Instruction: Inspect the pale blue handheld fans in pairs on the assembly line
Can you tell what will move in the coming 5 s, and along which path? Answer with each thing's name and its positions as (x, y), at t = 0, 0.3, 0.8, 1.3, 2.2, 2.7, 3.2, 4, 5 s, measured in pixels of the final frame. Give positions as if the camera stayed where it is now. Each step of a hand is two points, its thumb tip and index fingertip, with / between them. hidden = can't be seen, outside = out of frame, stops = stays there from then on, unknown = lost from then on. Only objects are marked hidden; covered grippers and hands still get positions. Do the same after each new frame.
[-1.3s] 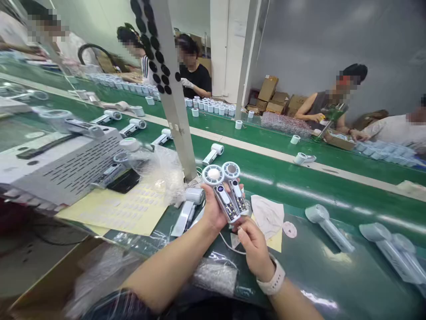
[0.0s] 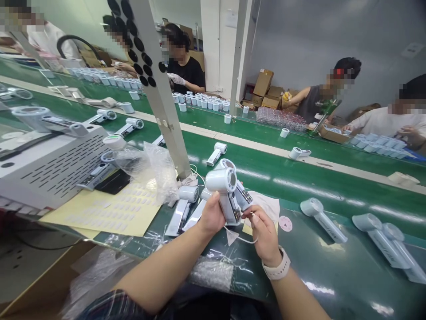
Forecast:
pale blue handheld fan: (225, 194) (253, 211) (245, 197) (246, 195) (242, 197) (245, 199) (242, 198) (244, 204) (253, 205)
pale blue handheld fan: (238, 184) (256, 187) (272, 199) (270, 198) (266, 204) (267, 202) (269, 203) (271, 208) (274, 207)
left hand: (220, 188)/(236, 183) (243, 221)/(250, 205) (244, 202)/(246, 197) (249, 214)/(248, 200) (248, 206)/(245, 203) (251, 209)/(247, 198) (246, 199)/(240, 194) (248, 212)/(248, 202) (249, 207)/(250, 194)
right hand: (254, 213)/(248, 223) (254, 214)/(257, 196) (264, 208)/(261, 201) (262, 212)/(264, 198) (262, 211)/(260, 205) (259, 209)/(262, 202) (277, 202)/(262, 204) (275, 206)/(265, 205) (278, 205)/(274, 193)

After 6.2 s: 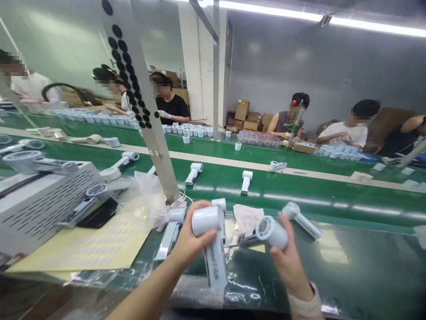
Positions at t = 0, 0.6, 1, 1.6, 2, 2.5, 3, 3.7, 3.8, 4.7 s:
pale blue handheld fan: (212, 240) (305, 230) (352, 227) (350, 230) stops
pale blue handheld fan: (265, 234) (328, 246) (376, 234) (359, 237) (359, 237) hidden hidden hidden hidden hidden
pale blue handheld fan: (219, 207) (219, 207) (225, 202) (216, 200) (214, 200) (207, 198) (206, 202) (201, 201) (200, 201) (210, 208)
pale blue handheld fan: (246, 181) (246, 181) (246, 181) (221, 180) (212, 199) (206, 191) (205, 190) (202, 189) (202, 189) (215, 195)
white charging cable: hidden hidden (224, 245) (224, 245) (227, 244) (222, 259) (215, 256) (215, 248) (215, 248) hidden
left hand: (216, 228)/(206, 206) (246, 235)/(248, 217) (228, 216)/(227, 217) (219, 194)/(221, 195) (210, 197)/(220, 196) (194, 193)/(212, 197) (193, 202)/(214, 205) (185, 196)/(208, 204) (185, 196)/(209, 204) (196, 198)/(218, 212)
right hand: (269, 242)/(276, 215) (303, 242)/(318, 212) (315, 199)/(320, 194) (232, 195)/(225, 189) (247, 218)/(245, 220) (223, 229)/(224, 232) (222, 225)/(219, 239) (223, 226)/(226, 240) (224, 224)/(227, 239) (255, 215)/(254, 216)

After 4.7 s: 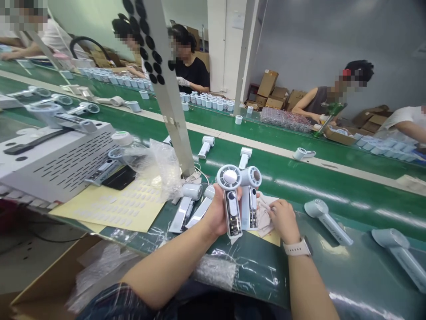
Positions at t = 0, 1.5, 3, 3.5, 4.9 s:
pale blue handheld fan: (230, 197) (241, 216) (252, 227) (243, 213) (240, 189)
pale blue handheld fan: (251, 196) (261, 224) (262, 227) (258, 220) (273, 203)
white wiping cloth: (266, 216) (274, 222) (276, 218) (272, 226) (288, 217)
left hand: (215, 184)/(238, 202) (235, 190)/(249, 219) (258, 212)/(270, 214) (240, 191)/(248, 216) (249, 208)/(244, 196)
right hand: (274, 207)/(272, 208) (268, 218)/(268, 196) (273, 207)/(271, 206) (261, 219)/(263, 196) (270, 206)/(264, 204)

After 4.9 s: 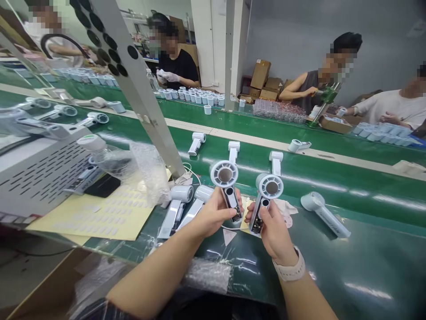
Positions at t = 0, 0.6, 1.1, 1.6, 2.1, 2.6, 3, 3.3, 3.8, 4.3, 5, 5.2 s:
pale blue handheld fan: (228, 188) (232, 193) (235, 194) (236, 196) (235, 197) (235, 195) (237, 197) (236, 194) (231, 194) (236, 191) (231, 194) (239, 197)
pale blue handheld fan: (264, 201) (263, 202) (262, 201) (262, 202) (259, 205) (264, 203) (260, 202) (264, 199) (281, 184) (294, 173) (267, 204) (267, 206)
pale blue handheld fan: (276, 162) (276, 162) (276, 162) (276, 162) (276, 162) (276, 162) (276, 162) (276, 162) (295, 165) (303, 166) (223, 187) (223, 187)
left hand: (238, 209)/(233, 196) (241, 212)/(240, 197) (243, 214)/(244, 199) (242, 216)/(243, 200) (241, 208)/(240, 205) (241, 204)/(240, 199) (244, 205)/(242, 197) (240, 201)/(239, 195) (230, 190)/(236, 193) (232, 190)/(237, 193) (244, 210)/(235, 194) (248, 206)/(241, 193)
right hand: (262, 204)/(257, 202) (255, 214)/(253, 204) (254, 213)/(254, 202) (254, 213)/(254, 202) (256, 210)/(252, 206) (257, 207)/(255, 204) (256, 206)/(253, 199) (253, 205)/(257, 202) unknown

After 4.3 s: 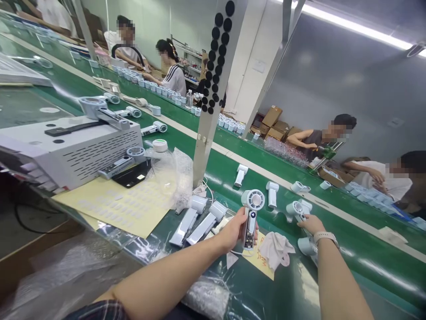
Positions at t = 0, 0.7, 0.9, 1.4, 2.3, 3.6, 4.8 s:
pale blue handheld fan: (252, 215) (258, 218) (264, 222) (272, 229) (272, 229) (272, 234) hidden
pale blue handheld fan: (296, 212) (290, 235) (295, 236) (305, 236) (301, 239) (299, 241) outside
pale blue handheld fan: (306, 208) (237, 212) stops
left hand: (251, 214)/(250, 217) (259, 234)/(251, 218) (262, 232)/(253, 219) (261, 235)/(260, 221) (262, 235)/(256, 217) (264, 230)/(255, 223) unknown
right hand: (296, 211)/(299, 211) (273, 234)/(267, 229) (281, 236)/(269, 231) (286, 238)/(276, 235) (286, 240)/(281, 230) (278, 238)/(276, 231) (346, 305)/(350, 270)

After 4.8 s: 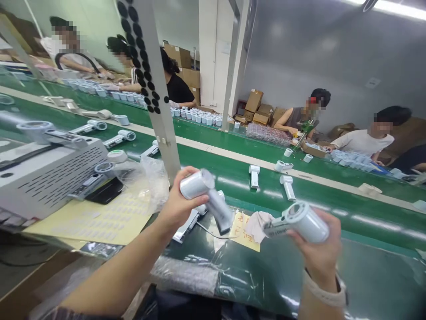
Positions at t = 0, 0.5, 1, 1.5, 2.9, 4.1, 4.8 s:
pale blue handheld fan: hidden (251, 262) (259, 252) (329, 229) (324, 237) stops
pale blue handheld fan: (298, 223) (260, 247) (265, 275) (344, 239) (338, 243) stops
pale blue handheld fan: (254, 176) (254, 176) (254, 176) (254, 176) (217, 189) (181, 185) (177, 187)
pale blue handheld fan: (288, 186) (288, 186) (288, 186) (288, 186) (234, 182) (170, 171) (170, 175)
white charging cable: (212, 234) (212, 234) (212, 234) (212, 234) hidden (206, 262) (210, 256)
right hand: (303, 263)/(310, 233) (263, 253)/(257, 227) (247, 274)/(260, 232) (325, 238)/(349, 229) (244, 206)/(247, 203) (220, 237)/(219, 252) (224, 236)/(223, 253)

